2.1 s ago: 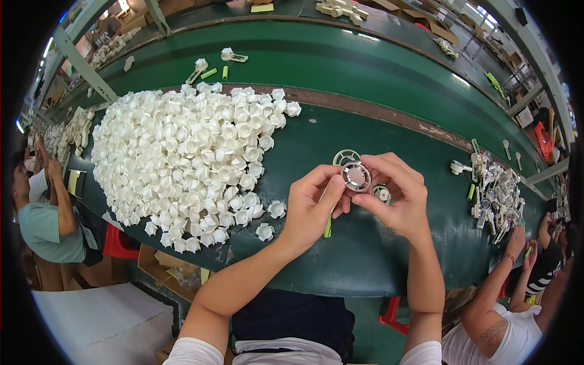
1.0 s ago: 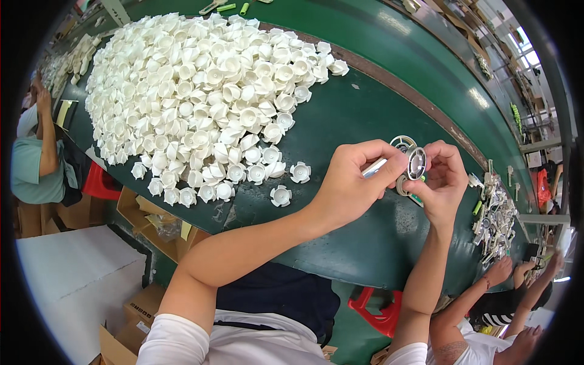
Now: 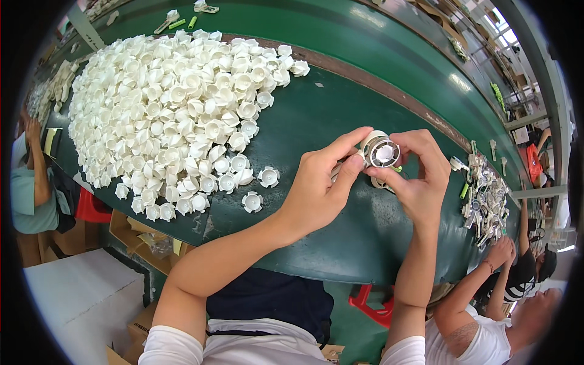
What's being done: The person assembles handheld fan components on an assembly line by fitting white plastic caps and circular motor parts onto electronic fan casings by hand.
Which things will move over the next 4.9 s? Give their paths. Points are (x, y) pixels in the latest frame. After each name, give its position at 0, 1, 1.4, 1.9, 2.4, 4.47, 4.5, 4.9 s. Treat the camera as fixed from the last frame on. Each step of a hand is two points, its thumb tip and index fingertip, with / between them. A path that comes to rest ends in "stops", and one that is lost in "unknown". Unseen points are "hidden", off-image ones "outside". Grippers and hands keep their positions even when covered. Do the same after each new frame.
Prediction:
white handheld fan casing with green battery: (363, 151) (371, 171) (382, 179) (386, 176) (376, 174) (328, 146) stops
chrome fan ring: (384, 153) (387, 172) hidden hidden hidden hidden hidden hidden
white petal-shaped plastic cap: (268, 177) (268, 177) (268, 177) (268, 177) (268, 177) hidden hidden (379, 126)
left hand: (359, 158)/(366, 133) (370, 180)/(377, 148) (374, 198)/(384, 169) (371, 198)/(382, 173) (373, 188)/(376, 164) (339, 154)/(332, 117) (338, 153)/(332, 116) (315, 124)/(326, 116)
right hand: (370, 167)/(390, 140) (395, 159)/(389, 141) (416, 153)/(376, 167) (426, 149)/(387, 163) (439, 157)/(382, 149) (314, 175)/(318, 167) (316, 173)/(321, 165) (366, 138)/(377, 121)

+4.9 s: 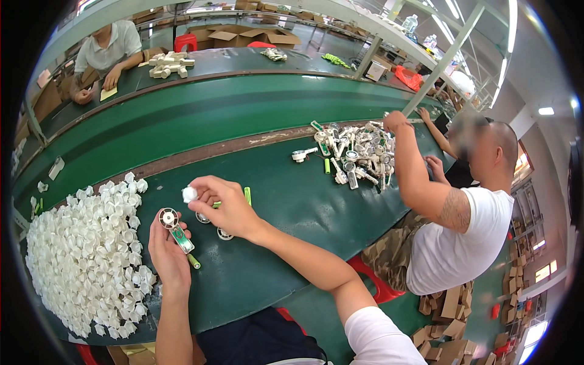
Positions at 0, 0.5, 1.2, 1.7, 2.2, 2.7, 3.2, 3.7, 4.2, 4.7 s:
white handheld fan casing with green battery: (176, 229) (187, 228) (107, 246) (81, 260) (83, 264) (83, 263) (83, 258) (83, 258) (80, 260) (70, 266)
white petal-shaped plastic cap: (190, 194) (182, 217) (184, 223) (184, 229) (184, 228) (185, 227) (184, 223) (180, 219) (181, 223) (180, 231)
left hand: (160, 221)/(166, 209) (167, 221)/(177, 215) (189, 230)/(180, 213) (195, 234)/(183, 217) (195, 233)/(182, 217) (197, 232)/(183, 216) (185, 230)/(178, 215) (181, 228)/(175, 212) (186, 227)/(179, 213) (197, 235)/(179, 217)
right hand: (193, 207)/(193, 190) (189, 227)/(182, 213) (197, 227)/(187, 206) (197, 233)/(184, 206) (196, 231)/(185, 202) (199, 229)/(186, 203) (203, 220)/(197, 205) (196, 227)/(190, 205) (200, 226)/(188, 218) (198, 232)/(187, 207)

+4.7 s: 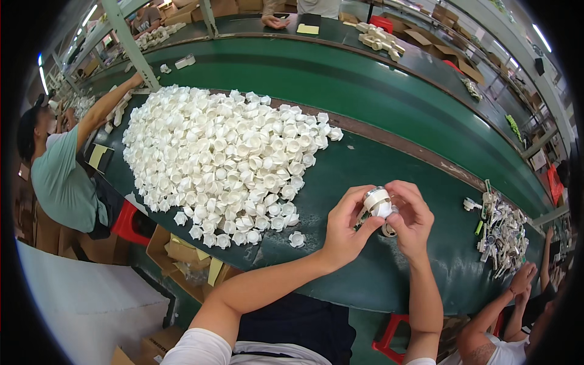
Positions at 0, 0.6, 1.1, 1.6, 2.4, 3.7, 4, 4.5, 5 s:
white handheld fan casing with green battery: (372, 203) (344, 203) (386, 74) (386, 74) (386, 74) (386, 74) (386, 74) hidden hidden
white petal-shaped plastic cap: (383, 209) (369, 206) hidden hidden hidden hidden hidden hidden hidden
white petal-shaped plastic cap: (297, 239) (297, 239) (297, 239) (297, 239) (297, 239) (297, 239) (300, 236) (325, 223) (352, 208)
white handheld fan casing with green battery: hidden hidden hidden (384, 200) (394, 182) (394, 317) (399, 322) (353, 248) (335, 202)
left hand: (382, 218)/(375, 191) (376, 214)/(367, 196) (386, 217)/(379, 185) (381, 214)/(382, 190) (383, 191)/(385, 161) (391, 323)/(418, 316) (393, 328)/(422, 322) (355, 241)/(402, 231) (341, 184)/(371, 166)
right hand: (388, 218)/(392, 190) (378, 211)/(374, 189) (423, 176)/(419, 164) (388, 205)/(383, 198) (404, 184)/(403, 171) (372, 204)/(370, 190) (311, 260)/(301, 243) (310, 248)/(309, 234) (328, 237)/(328, 230)

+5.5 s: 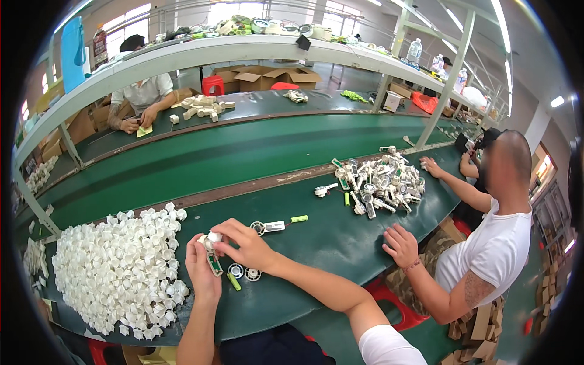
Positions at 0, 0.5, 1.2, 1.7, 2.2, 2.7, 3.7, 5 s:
white handheld fan casing with green battery: (212, 255) (212, 256) (206, 248) (211, 242) (215, 206) (196, 166) stops
white handheld fan casing with green battery: (267, 227) (267, 227) (267, 227) (267, 227) (267, 227) (266, 226) (230, 235) (228, 247)
chrome fan ring: (235, 271) (235, 271) (235, 271) (235, 271) (235, 271) (226, 262) (203, 237) (215, 247)
left hand: (195, 241)/(202, 233) (197, 242)/(204, 241) (209, 245)/(207, 238) (217, 248)/(212, 238) (223, 244)/(202, 233) (254, 272)/(248, 260) (217, 249)/(204, 226) (220, 258)/(210, 239)
right hand: (219, 244)/(216, 230) (217, 253)/(212, 239) (219, 252)/(212, 239) (221, 246)/(211, 230) (239, 212)/(246, 201) (268, 232)/(265, 219) (237, 243)/(229, 223) (234, 255)/(222, 241)

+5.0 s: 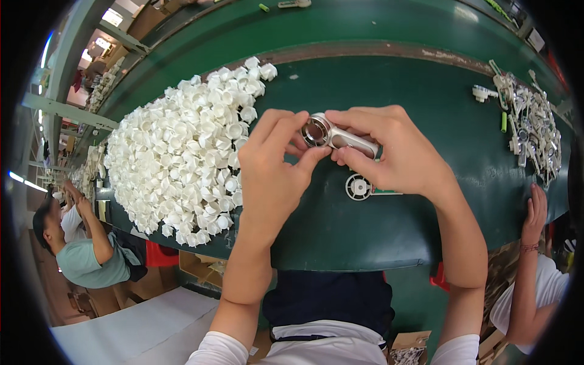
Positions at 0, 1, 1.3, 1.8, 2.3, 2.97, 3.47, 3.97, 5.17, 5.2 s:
white handheld fan casing with green battery: (342, 138) (333, 134) (362, 129) (380, 142) (371, 135) (372, 124) (411, 95) (342, 118) (327, 133) (331, 132)
chrome fan ring: (315, 130) (303, 128) (296, 130) (304, 131) (301, 134) (310, 119) (355, 87) hidden hidden hidden
left hand: (319, 149)/(309, 115) (317, 134)/(303, 108) (306, 143)/(295, 121) (304, 132)/(299, 114) (298, 126)/(297, 124) (299, 118)/(305, 108) (325, 127)/(326, 114) (301, 118)/(315, 115) (304, 121)/(310, 106) (306, 121)/(311, 105)
right hand: (347, 150)/(331, 121) (333, 145)/(319, 124) (307, 143)/(304, 122) (313, 143)/(311, 120) (312, 139)/(314, 129) (324, 131)/(326, 114) (356, 97)/(364, 88) (320, 135)/(322, 120) (319, 136)/(321, 125) (320, 135)/(323, 125)

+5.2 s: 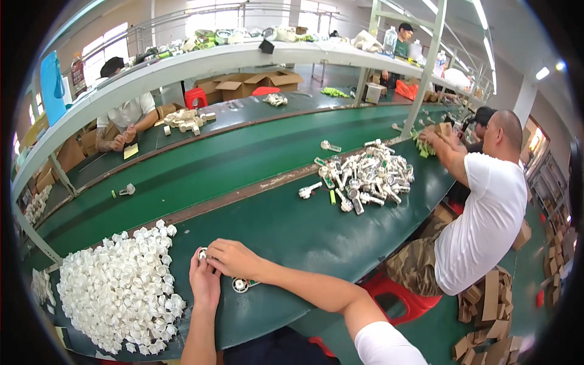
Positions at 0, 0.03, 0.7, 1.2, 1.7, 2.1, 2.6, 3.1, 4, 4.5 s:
white handheld fan casing with green battery: (206, 256) (207, 255) (218, 261) (206, 262) (188, 251) (191, 255) (227, 252) (219, 258) (204, 257) (203, 259)
white petal-shaped plastic cap: hidden hidden hidden hidden hidden hidden hidden (177, 229) (225, 238) (201, 251)
left hand: (201, 257)/(202, 247) (202, 257)/(203, 246) (206, 256)/(209, 249) (193, 259)/(198, 253) (184, 240)/(192, 234) (194, 244)/(191, 228) (232, 257)/(228, 252) (219, 252)/(224, 253) (189, 254)/(197, 245) (190, 255)/(193, 246)
right hand: (211, 263)/(210, 256) (211, 262)/(211, 256) (216, 253)/(214, 245) (209, 262)/(208, 257) (215, 281)/(225, 275) (190, 354)/(190, 348) (187, 273)/(183, 262) (180, 236)/(177, 226) (224, 246)/(224, 228) (204, 258)/(202, 246)

